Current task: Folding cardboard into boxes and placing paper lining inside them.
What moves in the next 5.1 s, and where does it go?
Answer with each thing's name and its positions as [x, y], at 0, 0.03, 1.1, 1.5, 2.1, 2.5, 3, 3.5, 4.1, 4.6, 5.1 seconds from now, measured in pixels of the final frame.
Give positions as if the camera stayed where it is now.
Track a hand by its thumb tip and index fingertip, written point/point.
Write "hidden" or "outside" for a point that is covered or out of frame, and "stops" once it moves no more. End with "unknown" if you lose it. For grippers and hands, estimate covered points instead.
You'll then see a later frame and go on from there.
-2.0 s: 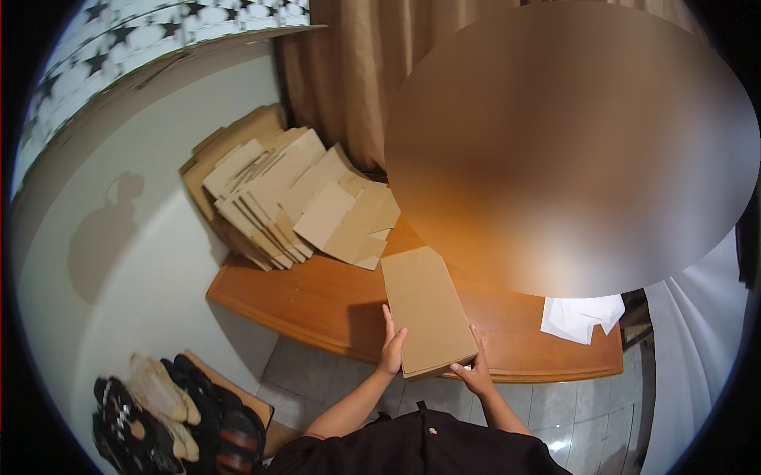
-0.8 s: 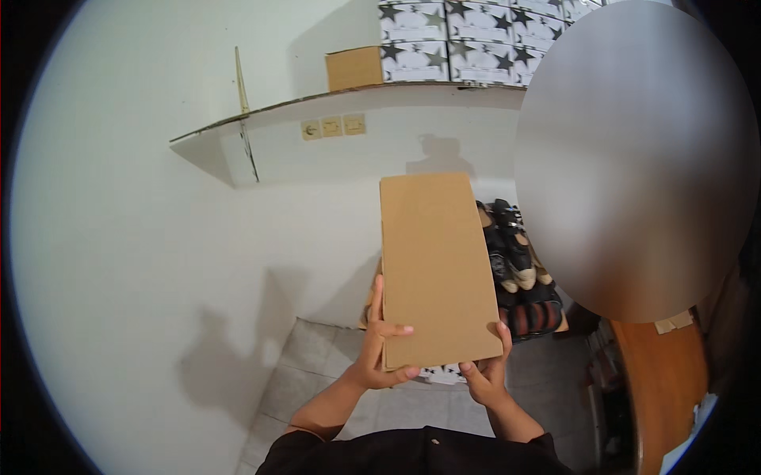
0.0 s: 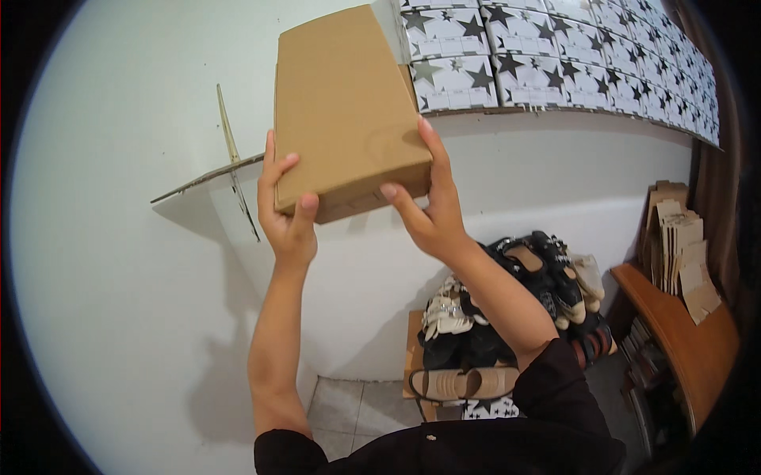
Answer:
brown cardboard shoe box: [347, 116] [345, 108] [360, 51] [365, 60] hidden hidden hidden hidden hidden hidden hidden
brown foldable cardboard shoe box: [699, 292] [699, 292] [699, 292] [699, 292] [699, 292] [699, 292] [699, 292] [699, 292] [712, 318] [714, 343] [713, 350]
left hand: [311, 201]/[291, 154] [306, 181]/[288, 137] [346, 83]/[338, 65] [381, 204]/[369, 169] [585, 360]/[595, 341] [625, 378]/[633, 373] [665, 371]/[669, 366] [681, 337]/[682, 319] [678, 346]/[683, 342] [675, 356]/[687, 344] unknown
right hand: [385, 191]/[416, 125] [381, 176]/[412, 112] [371, 73]/[386, 49] [488, 167]/[485, 136] [630, 382]/[647, 367] [640, 404]/[649, 397] [665, 405]/[672, 403] [686, 387]/[689, 387] [695, 371]/[699, 372] unknown

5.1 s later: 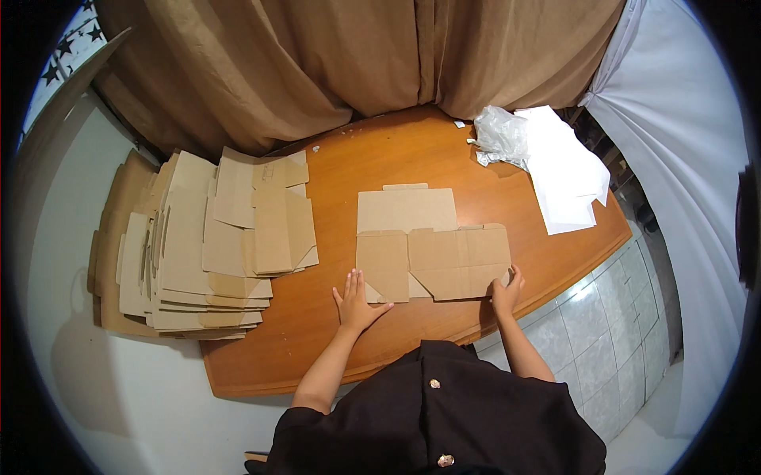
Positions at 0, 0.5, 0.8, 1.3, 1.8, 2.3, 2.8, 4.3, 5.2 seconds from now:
brown foldable cardboard shoe box: [426, 247] [427, 260] [414, 253] [401, 291] [408, 294] [422, 284] [419, 288] [429, 274] [417, 275]
right hand: [498, 281]/[514, 265] [504, 297]/[520, 275] [519, 276]/[532, 258] [472, 250]/[457, 246] [472, 250]/[457, 260] [485, 227]/[468, 236] [488, 228]/[475, 230] [496, 259]/[497, 243] [470, 246]/[466, 239]

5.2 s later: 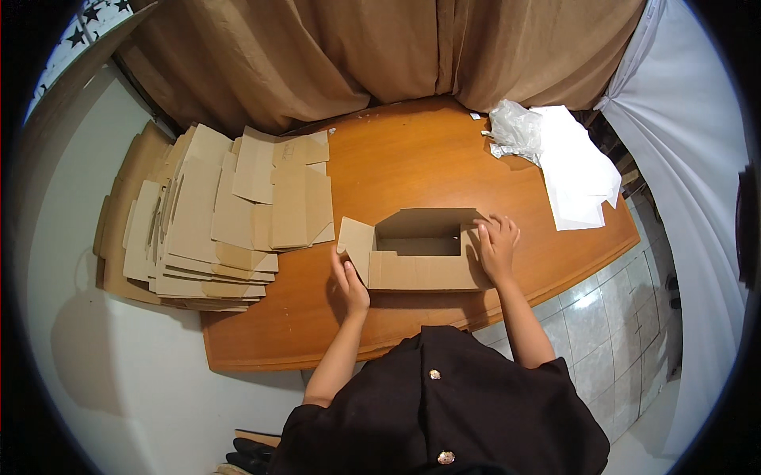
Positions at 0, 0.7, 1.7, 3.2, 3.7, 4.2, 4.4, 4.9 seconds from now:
brown foldable cardboard shoe box: [426, 253] [427, 249] [434, 239] [442, 252] [461, 228] [470, 230] [465, 225] [476, 222]
left hand: [348, 265]/[340, 251] [390, 273]/[386, 262] [356, 221]/[380, 219] [437, 288]/[439, 269] [459, 270]/[463, 260] [489, 284]/[487, 273] [494, 278]/[490, 264] [531, 259]/[525, 247]
right hand: [480, 232]/[477, 226] [474, 229]/[484, 210] [517, 214]/[496, 225] [446, 287]/[455, 267] [463, 227]/[461, 215] [553, 238]/[556, 230] [547, 229]/[556, 216] [558, 200]/[562, 196]

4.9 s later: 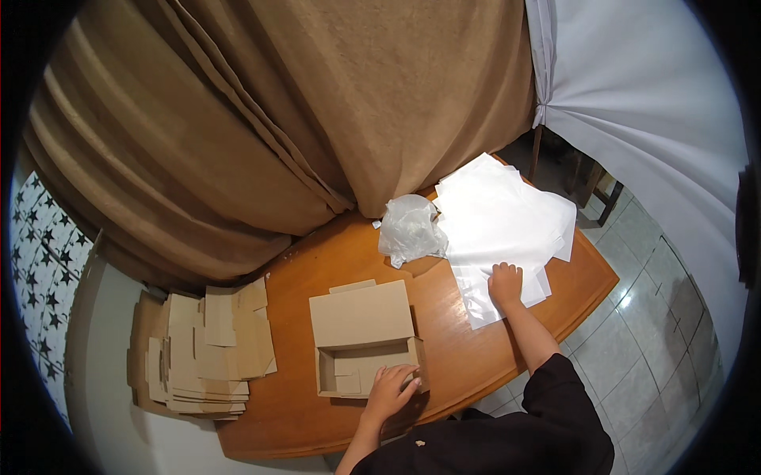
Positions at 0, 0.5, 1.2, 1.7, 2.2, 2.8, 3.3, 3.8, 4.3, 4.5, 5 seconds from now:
white paper lining sheet: [490, 255] [486, 295] [418, 320] [335, 367] [364, 361] [376, 367] [365, 369] [366, 372] [363, 367] [373, 367] [371, 368]
small silica gel packet: hidden hidden hidden hidden hidden hidden hidden hidden [416, 268] [429, 276] [428, 322]
left hand: [417, 383]/[415, 369] [450, 351]/[440, 322] [353, 335]/[354, 327] [297, 339]/[302, 339] [345, 335]/[329, 314] [395, 380]/[412, 369] [373, 390]/[379, 382] [364, 406]/[367, 401] [361, 378]/[357, 377] [368, 363]/[362, 361] [360, 349]/[358, 335]
right hand: [492, 280]/[497, 273] [501, 338]/[485, 331] [473, 369]/[473, 345] [394, 368]/[400, 369] [413, 358]/[425, 361] [461, 367]/[470, 357] [458, 344]/[465, 336] [412, 276]/[408, 266] [421, 278]/[418, 271] [431, 285]/[431, 279] [432, 327]/[433, 323]

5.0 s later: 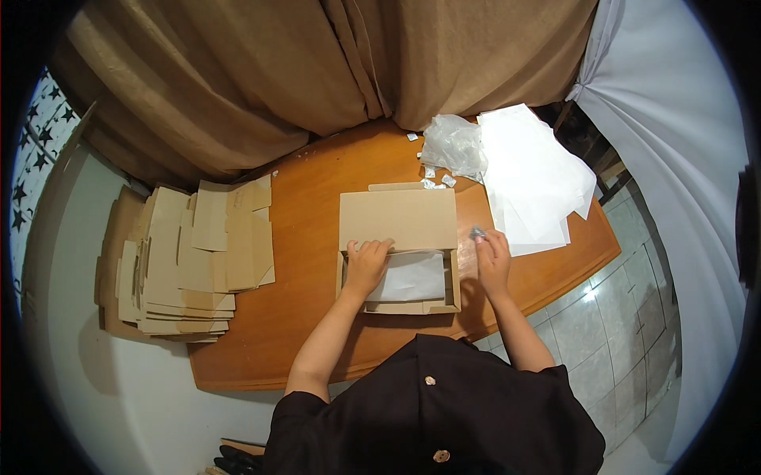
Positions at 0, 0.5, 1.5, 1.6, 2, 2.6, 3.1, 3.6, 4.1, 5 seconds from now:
brown foldable cardboard shoe box: [398, 261] [401, 262] [399, 266] [397, 267] [397, 272] [398, 274] [397, 272] [372, 286] [284, 357] hidden
white paper lining sheet: [408, 278] [405, 282] [393, 291] [393, 291] [393, 291] hidden hidden hidden hidden hidden
small silica gel packet: [478, 234] [441, 253] [415, 271] [415, 271] hidden hidden hidden hidden hidden hidden
left hand: [387, 259]/[390, 242] [397, 283]/[406, 273] [366, 314]/[363, 310] [366, 311]/[365, 307] [358, 312]/[339, 298] [372, 303]/[340, 282] [373, 306]/[363, 292] [376, 318]/[349, 301] [300, 400]/[268, 381] unknown
right hand: [481, 240]/[480, 237] [444, 261]/[444, 256] [461, 214]/[474, 205] [455, 222]/[471, 203] [429, 294]/[461, 253] [432, 300]/[455, 268] [443, 280]/[451, 260] [422, 307]/[426, 292] [370, 391]/[351, 344] unknown

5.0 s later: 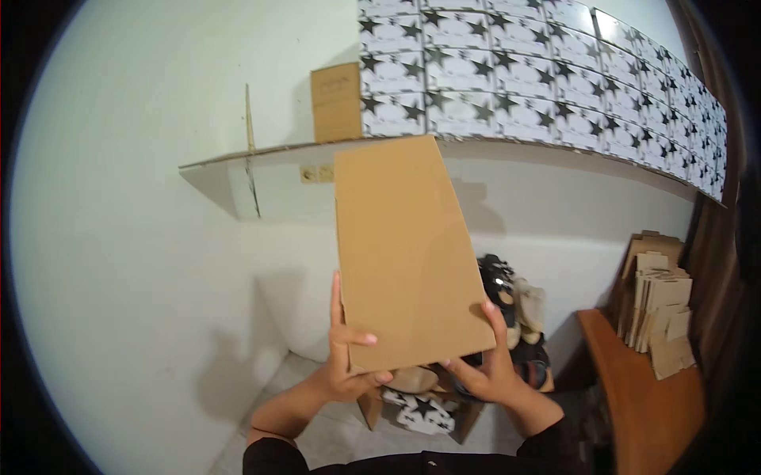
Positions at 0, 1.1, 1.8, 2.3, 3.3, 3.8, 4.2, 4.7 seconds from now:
brown foldable cardboard shoe box: [408, 255] [306, 56] [327, 60] [303, 76] hidden hidden hidden hidden
left hand: [391, 371]/[371, 333] [286, 56]/[270, 43] [324, 74]/[317, 58] [302, 162]/[303, 135] [492, 396]/[504, 382] [601, 392]/[609, 380] [632, 370]/[641, 365] [644, 376]/[653, 374]
right hand: [444, 356]/[474, 297] [319, 67]/[331, 29] [346, 77]/[360, 53] [365, 164]/[372, 139] unknown

